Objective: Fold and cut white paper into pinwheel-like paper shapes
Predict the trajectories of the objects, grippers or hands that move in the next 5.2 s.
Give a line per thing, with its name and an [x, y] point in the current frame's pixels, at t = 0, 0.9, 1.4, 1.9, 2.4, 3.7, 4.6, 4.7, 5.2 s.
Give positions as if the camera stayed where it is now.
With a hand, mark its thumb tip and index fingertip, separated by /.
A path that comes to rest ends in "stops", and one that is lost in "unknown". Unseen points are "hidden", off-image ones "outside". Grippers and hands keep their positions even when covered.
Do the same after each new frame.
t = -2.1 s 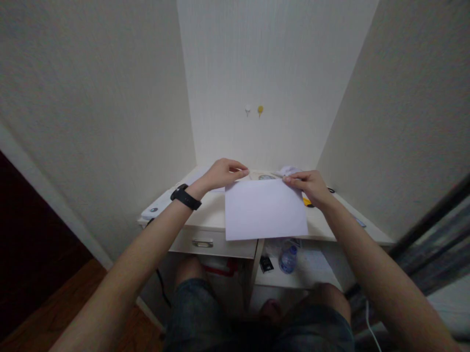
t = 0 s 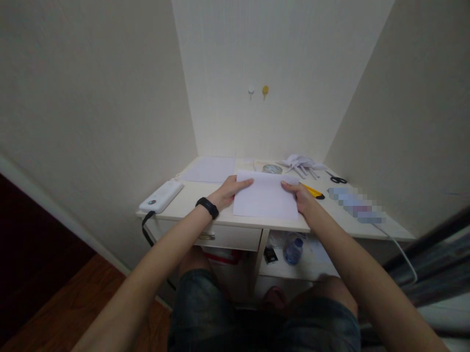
folded white paper sheet: [266, 196] [266, 202] [265, 201] [265, 201] [266, 201] [263, 199] [254, 181] [257, 178] [272, 184]
left hand: [255, 183]/[255, 181] [264, 185]/[262, 181] [272, 182]/[274, 184] [267, 183]/[268, 185] [249, 181]/[250, 182] [272, 179]/[271, 182] [258, 161]/[258, 162] [258, 159]/[257, 161] [260, 166]/[259, 170]
right hand: [281, 186]/[278, 181] [276, 188]/[275, 185] [279, 181]/[278, 180] [278, 183]/[277, 184] [280, 183]/[279, 184] [281, 182]/[284, 181] [297, 169]/[298, 164] [298, 162]/[297, 160] [290, 160]/[294, 163]

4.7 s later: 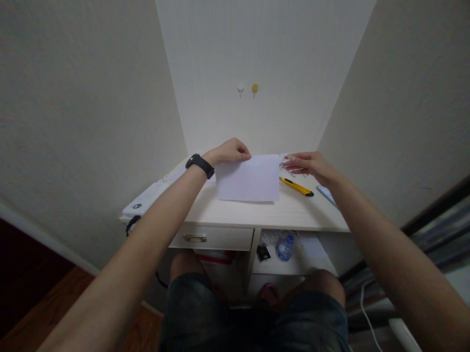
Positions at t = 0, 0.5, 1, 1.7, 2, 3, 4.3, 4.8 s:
folded white paper sheet: [248, 178] [263, 184] [271, 184] [265, 185] [263, 187] [262, 206] [262, 209] [264, 211]
left hand: [249, 159]/[248, 161] [251, 166]/[250, 169] [237, 159]/[240, 171] [241, 183]/[238, 181] [242, 194]/[239, 192] [238, 188]/[237, 183] [238, 192]/[237, 188] [238, 194]/[238, 192]
right hand: [288, 161]/[287, 159] [281, 159]/[284, 162] [292, 162]/[292, 162] [282, 188]/[283, 187] [280, 197]/[280, 188] [287, 191]/[286, 185] [277, 194]/[281, 191] [278, 194]/[280, 191]

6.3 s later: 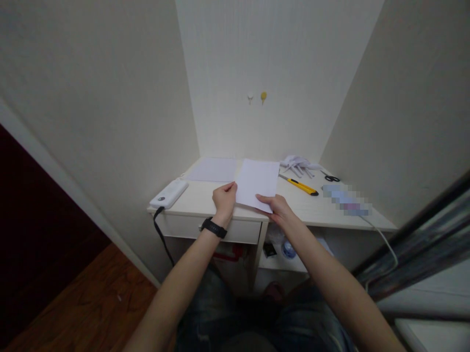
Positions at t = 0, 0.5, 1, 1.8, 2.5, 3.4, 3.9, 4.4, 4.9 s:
folded white paper sheet: [258, 184] [254, 189] [256, 195] [256, 194] [258, 191] [260, 201] [262, 202] [263, 206] [262, 207]
left hand: [235, 184]/[235, 183] [234, 189]/[233, 188] [235, 192]/[237, 191] [235, 192]/[236, 192] [235, 189]/[235, 188] [247, 183]/[244, 183] [250, 183]/[246, 188] [249, 178]/[247, 175] [245, 178]/[244, 178]
right hand: [256, 197]/[259, 189] [262, 200]/[267, 200] [264, 210]/[271, 205] [261, 210]/[267, 204] [265, 192]/[268, 191] [274, 198]/[278, 199] [270, 191]/[270, 191] [269, 194]/[270, 195] [269, 191]/[273, 199]

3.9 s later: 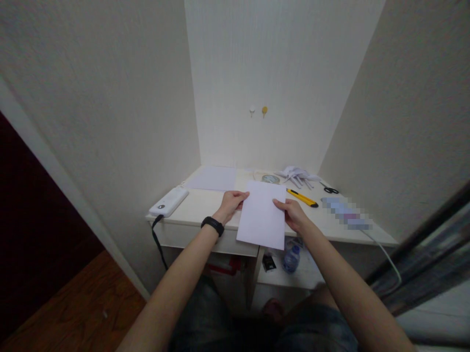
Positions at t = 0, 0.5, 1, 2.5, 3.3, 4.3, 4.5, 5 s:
folded white paper sheet: [263, 213] [264, 217] [263, 217] [260, 211] [258, 209] [259, 208] [260, 208] [260, 202]
left hand: [252, 193]/[248, 198] [251, 188]/[249, 185] [247, 188]/[246, 188] [245, 190]/[243, 188] [262, 182]/[258, 185] [258, 183]/[257, 186] [258, 182]/[257, 185] [253, 176]/[253, 179]
right hand: [271, 202]/[271, 202] [271, 205]/[271, 206] [271, 201]/[274, 210] [266, 196]/[269, 199] [263, 194]/[270, 202] [269, 211]/[272, 212] [269, 211]/[272, 215] [268, 213]/[270, 210]

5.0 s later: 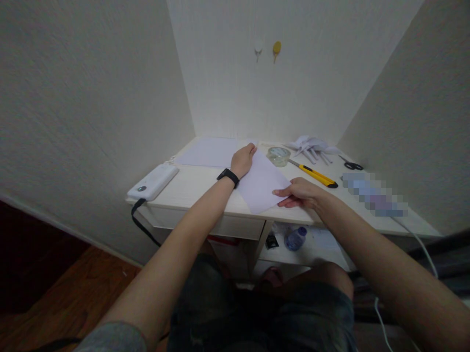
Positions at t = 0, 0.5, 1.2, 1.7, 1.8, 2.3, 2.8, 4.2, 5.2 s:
folded white paper sheet: [263, 182] [263, 183] [260, 182] [261, 185] [260, 184] [256, 181] [257, 182] [255, 188] [247, 191]
left hand: [256, 149]/[256, 153] [256, 149]/[255, 153] [265, 222]/[268, 207] [263, 219]/[265, 207] [263, 219]/[265, 206] [259, 218]/[263, 204] [257, 216]/[263, 203] [253, 184]/[255, 174] [263, 177]/[269, 171]
right hand: [273, 195]/[275, 192] [273, 195]/[276, 192] [274, 195]/[275, 192] [284, 194]/[292, 197] [286, 192]/[295, 198] [254, 191]/[252, 181] [270, 182]/[268, 172] [250, 176]/[255, 167] [274, 167]/[275, 172]

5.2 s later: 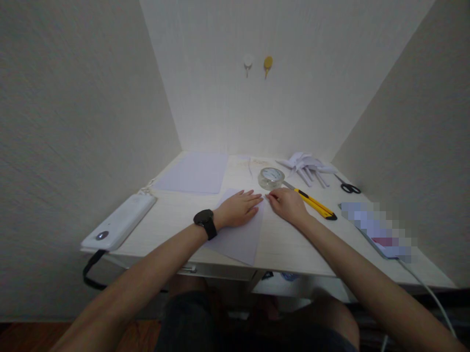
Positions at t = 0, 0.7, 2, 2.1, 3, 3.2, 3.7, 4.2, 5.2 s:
folded white paper sheet: [239, 224] [237, 224] [236, 221] [236, 220] [236, 219] [235, 219] [235, 219] [232, 220] [246, 207]
right hand: [269, 196]/[270, 200] [267, 202]/[267, 202] [258, 259]/[256, 265] [257, 264]/[256, 270] [259, 214]/[259, 216] [255, 248]/[257, 252] [256, 204]/[253, 199] [244, 207]/[253, 192] [267, 182]/[268, 179]

